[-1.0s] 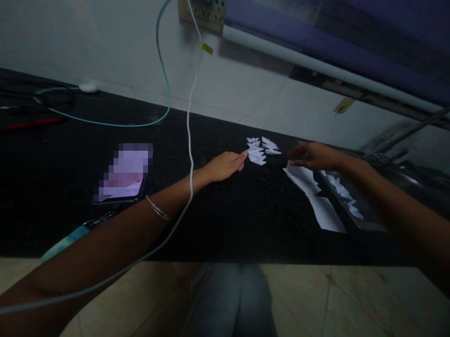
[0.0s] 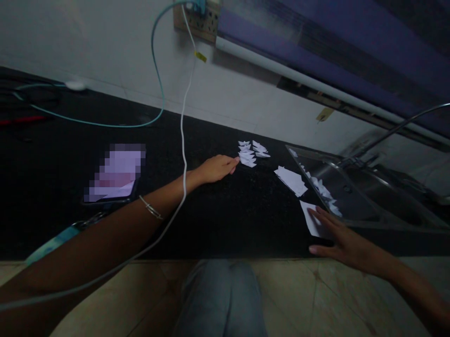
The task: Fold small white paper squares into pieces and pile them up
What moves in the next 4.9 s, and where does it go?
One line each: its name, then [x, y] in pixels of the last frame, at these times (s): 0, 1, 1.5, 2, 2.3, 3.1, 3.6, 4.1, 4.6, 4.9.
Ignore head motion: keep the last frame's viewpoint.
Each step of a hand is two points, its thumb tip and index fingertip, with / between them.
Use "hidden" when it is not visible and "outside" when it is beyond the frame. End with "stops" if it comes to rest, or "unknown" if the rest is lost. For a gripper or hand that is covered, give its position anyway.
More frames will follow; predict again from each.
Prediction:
white paper square: [313, 219] [231, 171] [230, 167] [233, 160] [231, 158] [233, 158] [233, 160] [235, 155] [235, 150] [240, 151]
left hand: [240, 159]/[231, 174] [238, 145]/[239, 165] [239, 148]/[238, 165] [243, 160]/[240, 166] [240, 156]/[240, 164] [243, 164]/[233, 170] [243, 166]/[233, 173] [242, 167]/[232, 173] [242, 161]/[232, 169] [237, 159]/[232, 169]
right hand: [311, 247]/[308, 210] [231, 174]/[230, 164] [238, 162]/[234, 158] [252, 145]/[244, 150] [238, 155]/[240, 161] [237, 157]/[238, 166] [237, 158]/[238, 167] [241, 151]/[238, 161] [236, 154]/[233, 167] [238, 153]/[240, 165]

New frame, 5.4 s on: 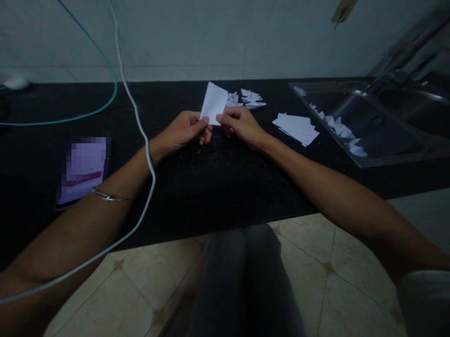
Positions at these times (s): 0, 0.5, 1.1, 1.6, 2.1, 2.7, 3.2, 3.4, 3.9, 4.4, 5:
white paper square: [214, 104] [214, 108] [214, 106] [215, 108] [212, 114] [209, 119] [210, 124] [212, 118] [211, 115] [217, 119] [217, 120]
left hand: [218, 116]/[211, 133] [219, 119]/[209, 138] [220, 120]/[211, 139] [218, 117]/[205, 143] [219, 119]/[210, 141] [211, 105]/[208, 137] [209, 101]/[206, 128] [209, 104]/[209, 118] [205, 117]/[201, 109] [207, 120]/[210, 114] [206, 121]/[212, 115]
right hand: [212, 115]/[223, 125] [212, 121]/[224, 126] [214, 116]/[224, 128] [215, 115]/[224, 133] [212, 122]/[223, 136] [211, 127]/[224, 138] [212, 132]/[226, 139] [212, 125]/[226, 135] [212, 120]/[221, 130] [219, 113]/[219, 109] [221, 112]/[220, 113]

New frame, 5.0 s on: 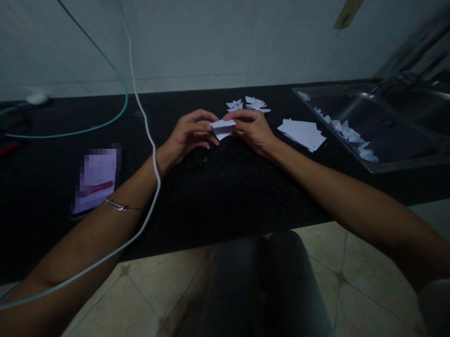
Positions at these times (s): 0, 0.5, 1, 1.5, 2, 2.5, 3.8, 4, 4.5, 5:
white paper square: [223, 128] [225, 133] [221, 136] [219, 128] [220, 129] [221, 137] [222, 137] [222, 127] [226, 140] [225, 140]
left hand: [213, 129]/[218, 123] [223, 120]/[225, 142] [228, 130]/[220, 148] [226, 125]/[221, 143] [224, 120]/[220, 143] [230, 129]/[218, 151] [230, 136]/[213, 154] [226, 128]/[209, 150] [229, 137]/[211, 151] [225, 128]/[214, 150]
right hand: [227, 120]/[226, 120] [224, 123]/[224, 124] [219, 123]/[221, 128] [220, 124]/[229, 129] [219, 125]/[228, 131] [217, 124]/[226, 135] [218, 121]/[223, 130] [217, 134]/[214, 118] [218, 152]/[219, 133] [223, 147]/[224, 143]

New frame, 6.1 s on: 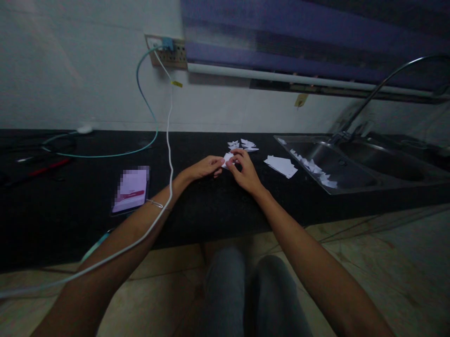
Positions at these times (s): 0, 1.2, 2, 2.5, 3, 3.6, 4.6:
left hand: [229, 162]/[223, 172] [233, 166]/[228, 173] [230, 162]/[225, 170] [229, 153]/[219, 168] [232, 159]/[225, 167] stops
right hand: [227, 163]/[228, 165] [229, 162]/[231, 163] [229, 161]/[229, 163] [230, 164]/[224, 161] [231, 161]/[231, 156] [231, 165]/[225, 166] [231, 159]/[231, 157]

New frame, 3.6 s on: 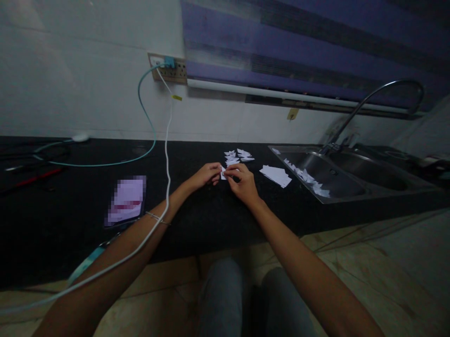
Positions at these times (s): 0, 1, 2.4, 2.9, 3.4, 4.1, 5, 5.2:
left hand: [225, 168]/[221, 174] [227, 170]/[221, 177] [230, 174]/[225, 183] [228, 172]/[222, 182] [228, 173]/[219, 179] [225, 172]/[221, 176] [226, 171]/[216, 176] [221, 162]/[213, 178]
right hand: [227, 175]/[222, 176] [227, 170]/[228, 167] [225, 175]/[227, 173] [224, 177]/[227, 177] [224, 176]/[224, 172] [224, 175]/[221, 175] [225, 175]/[230, 176] [225, 177]/[227, 173]

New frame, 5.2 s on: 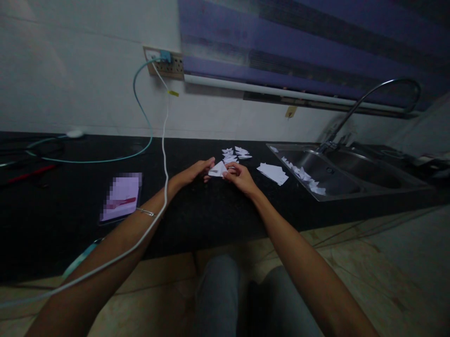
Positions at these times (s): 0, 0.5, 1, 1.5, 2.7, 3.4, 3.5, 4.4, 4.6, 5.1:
white paper square: [218, 170] [223, 174] [220, 164] [220, 163] [215, 160] [212, 164] [211, 164] [222, 164] stops
left hand: [217, 159]/[210, 175] [226, 178]/[212, 187] [224, 167]/[220, 178] [221, 166]/[222, 170] [222, 162]/[219, 173] [215, 168]/[215, 173] [217, 164]/[216, 173] [223, 162]/[223, 169] stops
right hand: [221, 174]/[224, 171] [224, 170]/[227, 164] [223, 170]/[221, 162] [222, 172]/[220, 160] [223, 177]/[212, 164] [223, 180]/[214, 165] [222, 180]/[215, 162] [222, 167]/[223, 170] [225, 165]/[227, 167] [223, 168]/[223, 169]

